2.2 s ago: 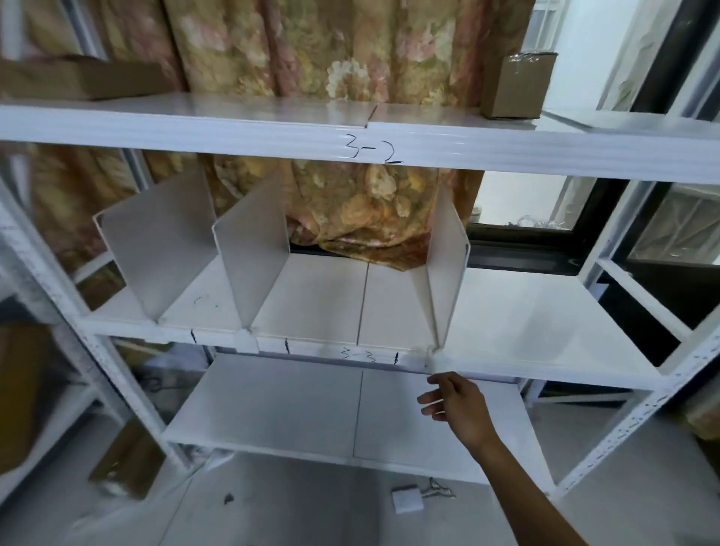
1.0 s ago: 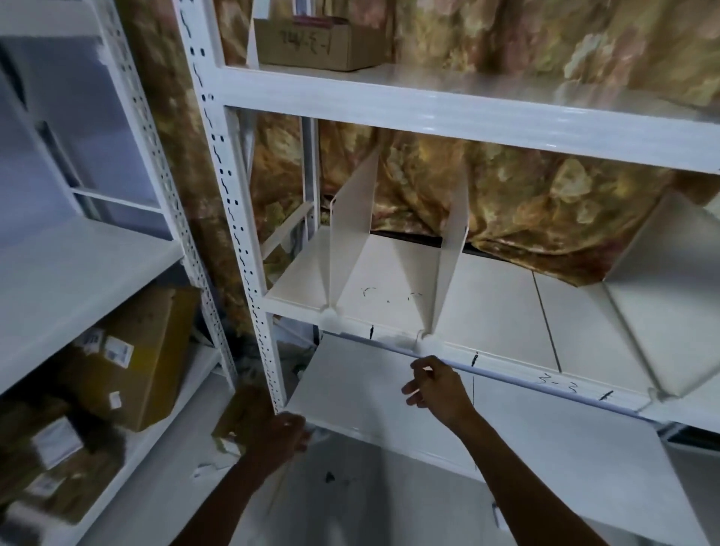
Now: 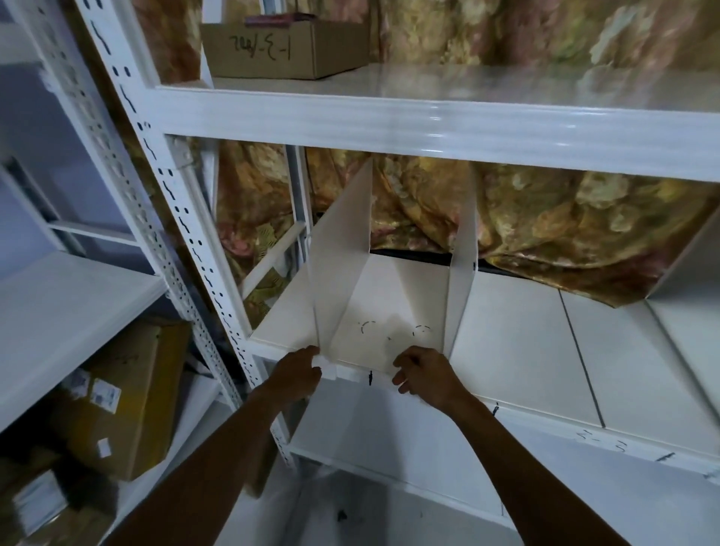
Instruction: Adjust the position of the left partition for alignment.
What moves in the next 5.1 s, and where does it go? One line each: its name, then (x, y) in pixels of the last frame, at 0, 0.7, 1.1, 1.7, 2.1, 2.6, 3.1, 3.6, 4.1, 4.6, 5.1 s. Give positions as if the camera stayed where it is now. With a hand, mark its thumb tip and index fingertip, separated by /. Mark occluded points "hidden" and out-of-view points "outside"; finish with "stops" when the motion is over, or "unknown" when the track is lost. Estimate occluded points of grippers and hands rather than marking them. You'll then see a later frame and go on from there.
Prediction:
translucent white shelf partition: (339, 253) (339, 242) (337, 249) (339, 245) (345, 245) (380, 252) (390, 254) stops
left hand: (317, 364)/(316, 347) (327, 352)/(319, 348) (325, 354)/(320, 350) (327, 356)/(320, 353) (334, 360)/(326, 357) (363, 368)/(352, 366) (371, 370)/(362, 367) (366, 367)/(364, 363) (367, 368)/(368, 362) (367, 366)/(367, 363) (421, 386)/(422, 377)
right hand: (405, 363)/(395, 369) (293, 291)/(329, 270) (308, 277)/(321, 266) (316, 256)/(333, 237) (325, 260)/(340, 241) (366, 268)/(381, 242) (376, 272)/(388, 246) (369, 296)/(381, 276) (374, 308)/(377, 294) (360, 313)/(387, 300) (425, 346)/(420, 345)

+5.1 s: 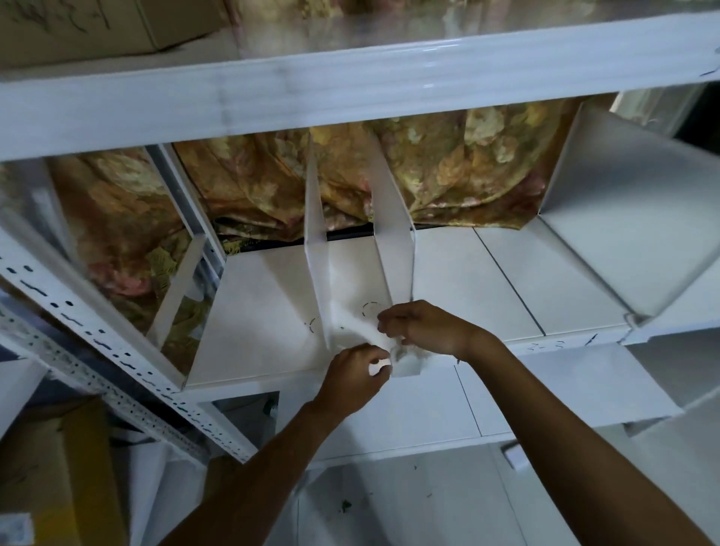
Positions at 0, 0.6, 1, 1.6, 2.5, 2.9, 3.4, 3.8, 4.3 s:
translucent white shelf partition: (395, 231) (392, 246) (394, 242) (396, 239) (412, 236) (428, 231) (456, 229) stops
left hand: (389, 365)/(387, 355) (407, 352)/(402, 350) (399, 361)/(399, 348) (405, 357)/(399, 352) (419, 360)/(411, 359) (433, 355)/(426, 355) (452, 351)/(443, 352) (464, 351)/(453, 350) (456, 348)/(454, 338)
right hand: (383, 326)/(377, 327) (430, 257)/(426, 266) (388, 250)/(395, 244) (396, 253)/(397, 244) (417, 265)/(412, 243) (442, 267)/(433, 260) (471, 264)/(465, 262) (474, 262)/(460, 254) (473, 264)/(461, 265)

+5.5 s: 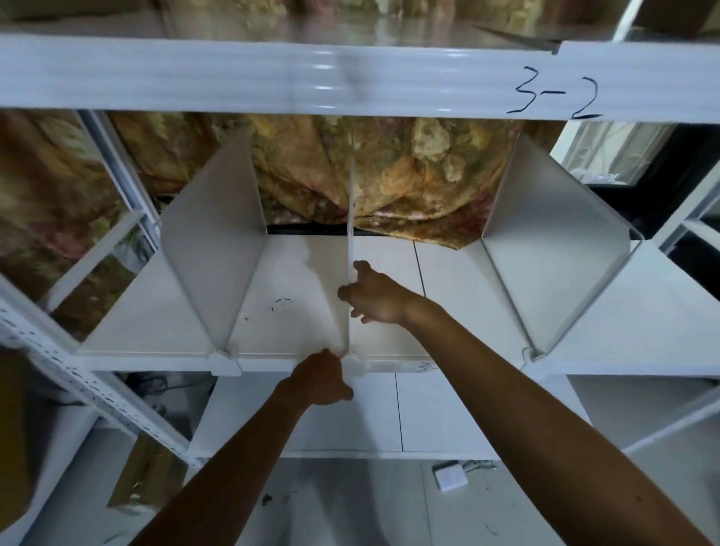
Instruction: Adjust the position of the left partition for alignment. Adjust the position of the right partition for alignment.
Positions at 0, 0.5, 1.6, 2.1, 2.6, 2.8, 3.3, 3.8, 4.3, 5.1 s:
translucent white shelf partition: (549, 239) (549, 239) (548, 249) (527, 244) (523, 245) (524, 242) (518, 247) (520, 246) (491, 244) (481, 236)
left hand: (351, 393)/(341, 366) (465, 367)/(457, 373) (650, 279)/(623, 195) (632, 264)/(626, 204) (613, 263)/(619, 212) (606, 260)/(616, 214) (584, 286)/(562, 220) (580, 290)/(560, 231) (544, 292)/(522, 234) (533, 288)/(515, 231)
right hand: (339, 291)/(350, 272) (515, 348)/(500, 345) (575, 385)/(568, 378) (544, 354)/(550, 362) (534, 359)/(545, 358) (533, 359)/(546, 359) (529, 360)/(546, 360) (528, 359)/(546, 361) (499, 358)/(516, 358) (482, 359)/(497, 357)

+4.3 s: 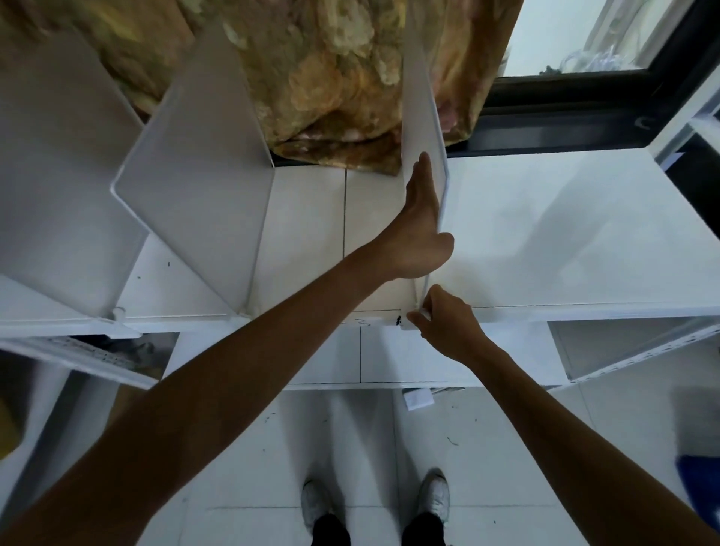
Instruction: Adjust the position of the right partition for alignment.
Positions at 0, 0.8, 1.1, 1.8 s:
translucent white shelf partition: (424, 169) (409, 160) (409, 170) (423, 165)
left hand: (440, 240)/(420, 162) (423, 236)/(406, 158) (424, 236)/(400, 159) (293, 324)/(292, 295)
right hand: (409, 312)/(427, 312) (389, 314)/(407, 311) (391, 313)/(410, 312) (394, 307)/(410, 316)

